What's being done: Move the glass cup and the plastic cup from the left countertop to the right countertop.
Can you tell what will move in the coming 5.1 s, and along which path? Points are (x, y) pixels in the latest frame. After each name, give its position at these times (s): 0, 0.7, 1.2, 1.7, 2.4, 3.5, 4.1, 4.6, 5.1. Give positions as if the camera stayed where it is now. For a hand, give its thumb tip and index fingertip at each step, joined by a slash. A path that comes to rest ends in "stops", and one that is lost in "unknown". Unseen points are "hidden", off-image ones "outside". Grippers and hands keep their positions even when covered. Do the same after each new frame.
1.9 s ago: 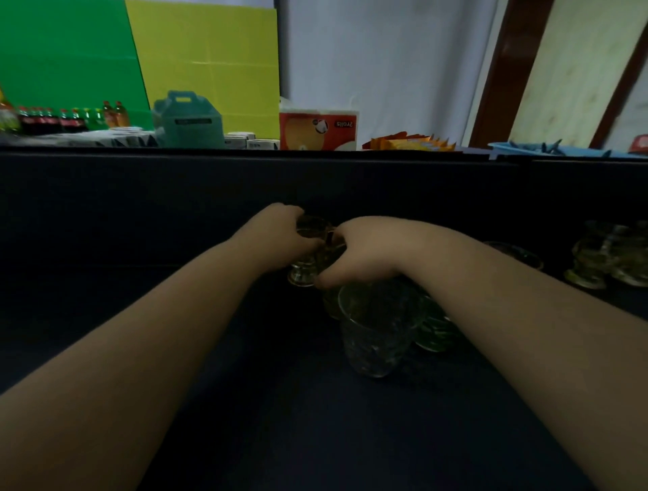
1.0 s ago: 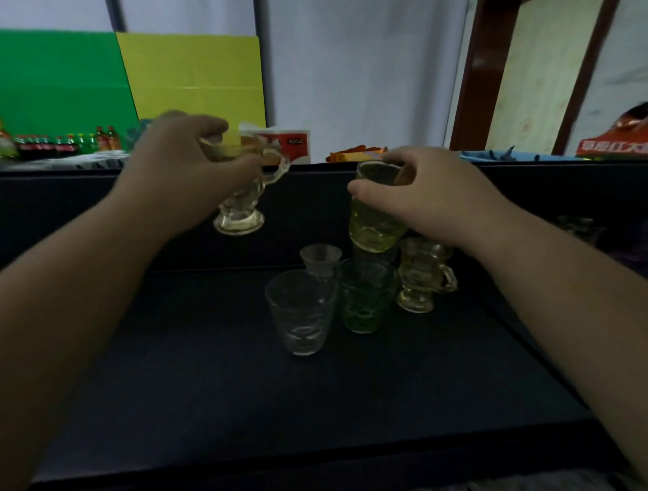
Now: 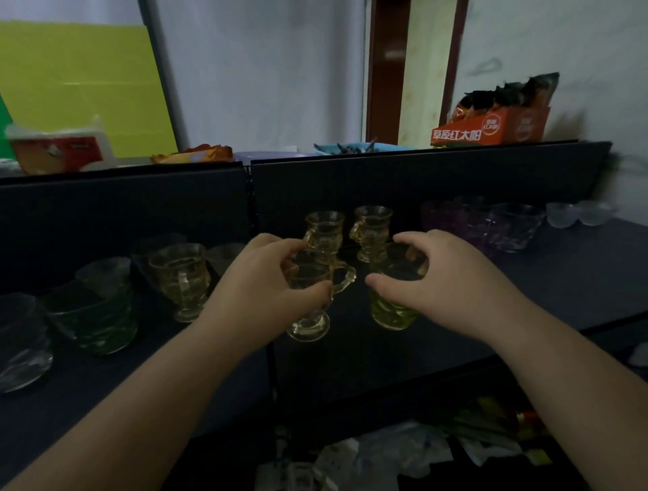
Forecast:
amber footed glass mug: (309, 296) (338, 266) (333, 258) stops
yellow-green tumbler: (396, 289) (436, 271) (540, 272) (550, 257) stops
clear tumbler: (18, 342) (18, 342) (18, 342) (18, 342) (18, 342) (18, 342) (18, 342) (18, 342) outside
left hand: (337, 283)/(309, 231) (367, 255)/(336, 219) (515, 275)/(480, 228) (525, 280)/(489, 236) (419, 340)/(387, 285) outside outside outside outside
right hand: (367, 278)/(388, 230) (430, 263)/(426, 221) (560, 261)/(528, 222) (586, 274)/(581, 220) (452, 319)/(436, 288) (40, 303)/(89, 269) outside/(20, 241) (16, 267)/(61, 240) (20, 277)/(51, 245)

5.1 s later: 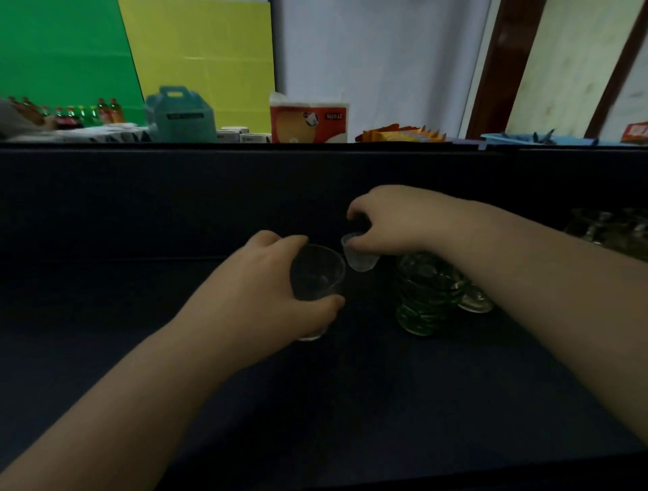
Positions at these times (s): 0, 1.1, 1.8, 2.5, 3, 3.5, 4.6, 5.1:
clear tumbler: (313, 290) (357, 297) outside outside outside outside stops
small ribbed clear cup: (360, 251) (472, 214) outside outside outside outside outside outside
left hand: (349, 302)/(312, 226) (416, 326)/(353, 216) outside outside outside outside outside outside
right hand: (344, 245)/(346, 215) (448, 226)/(451, 175) outside outside outside outside outside outside

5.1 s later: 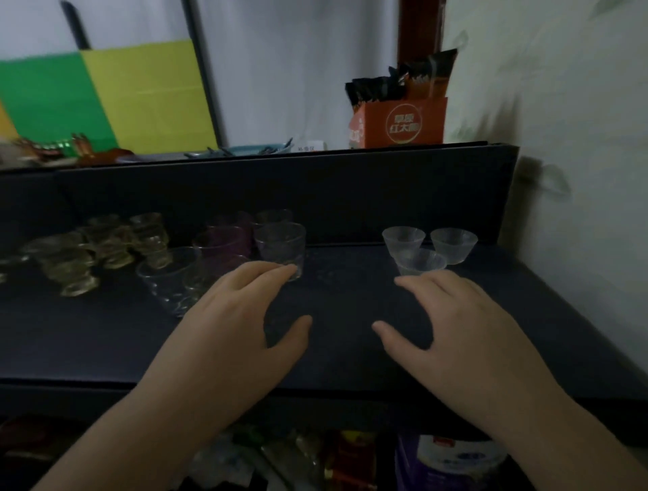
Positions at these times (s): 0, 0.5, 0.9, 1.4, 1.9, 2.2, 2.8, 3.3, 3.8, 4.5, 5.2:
green tumbler: outside outside outside outside outside outside outside outside outside outside (34, 353)
amber footed glass mug: outside outside outside outside outside outside outside outside outside (103, 272) (88, 271)
left hand: (316, 321)/(305, 251) (25, 334)/(24, 278) outside outside outside outside outside outside outside outside outside/(36, 303)
right hand: (378, 326)/(391, 280) (98, 320)/(140, 276) outside outside outside outside outside outside outside (46, 264)/(91, 244) (11, 433)/(115, 392)

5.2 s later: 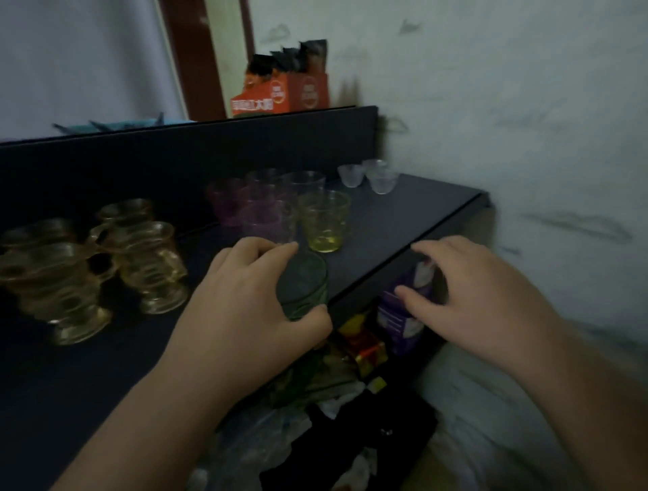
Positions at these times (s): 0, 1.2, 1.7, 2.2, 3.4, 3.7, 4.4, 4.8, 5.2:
green tumbler: (301, 286) (361, 179) (320, 178) stops
left hand: (333, 310)/(307, 227) (380, 173)/(361, 159) (339, 177)/(317, 157) (375, 144)/(329, 114) outside outside outside outside outside
right hand: (395, 289)/(406, 245) (431, 183)/(419, 172) (420, 180)/(406, 169) (409, 177)/(392, 163) outside outside outside outside outside

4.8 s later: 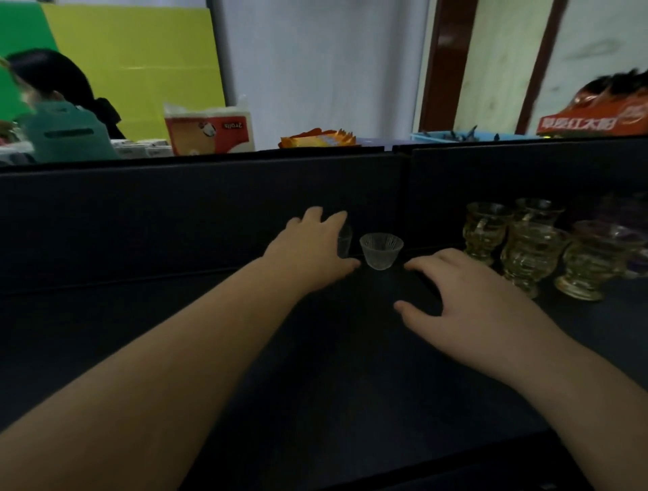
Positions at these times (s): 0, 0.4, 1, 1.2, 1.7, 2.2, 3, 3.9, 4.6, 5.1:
clear tumbler: (338, 241) (335, 254) (234, 294) (238, 298) (305, 297) (643, 330) outside outside outside outside
small ribbed clear cup: (381, 250) (381, 250) (372, 251) (365, 251) (396, 292) outside outside outside outside outside
left hand: (357, 262)/(342, 206) (349, 263)/(335, 214) (259, 325)/(240, 236) (262, 333)/(241, 241) (333, 335)/(315, 235) outside outside outside outside outside
right hand: (391, 300)/(396, 253) (381, 278)/(395, 235) (360, 271)/(371, 226) (352, 266)/(360, 230) (377, 314)/(373, 257) outside outside outside outside outside

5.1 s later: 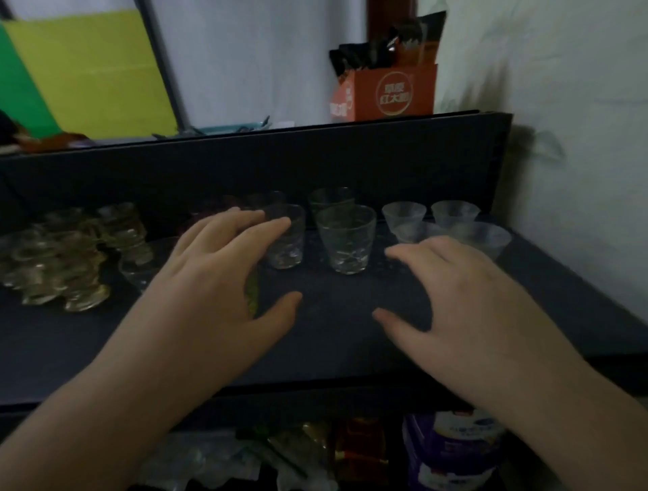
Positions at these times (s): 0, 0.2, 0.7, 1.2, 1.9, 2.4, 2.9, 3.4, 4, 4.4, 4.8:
amber footed glass mug: (30, 268) (30, 268) (30, 268) (30, 268) (30, 268) (30, 268) (31, 269) (12, 272) (57, 257) (73, 251) (80, 250)
amber footed glass mug: (77, 273) (77, 273) (77, 273) (77, 273) (77, 273) (77, 273) (75, 272) (77, 266) (93, 255) (115, 248) (123, 247)
amber footed glass mug: (65, 225) (65, 225) (65, 225) (65, 225) (43, 224) (6, 223) outside stops
amber footed glass mug: (122, 227) (122, 227) (122, 227) (122, 227) (86, 222) (71, 226) outside stops
left hand: (301, 299)/(285, 220) (193, 309)/(176, 223) outside (14, 202)/(24, 178) (54, 214)/(66, 204) (34, 210)/(47, 198) outside/(27, 223) outside (25, 254)/(35, 217) (47, 247)/(53, 212) (55, 245)/(57, 206)
right hand: (373, 316)/(379, 247) (241, 320)/(250, 252) (4, 289)/(41, 232) (48, 214)/(87, 185) (72, 219)/(107, 196) (87, 222)/(107, 189) outside/(26, 239) (2, 265)/(7, 238) (30, 252)/(42, 235) (60, 245)/(71, 228) (64, 247)/(81, 225)

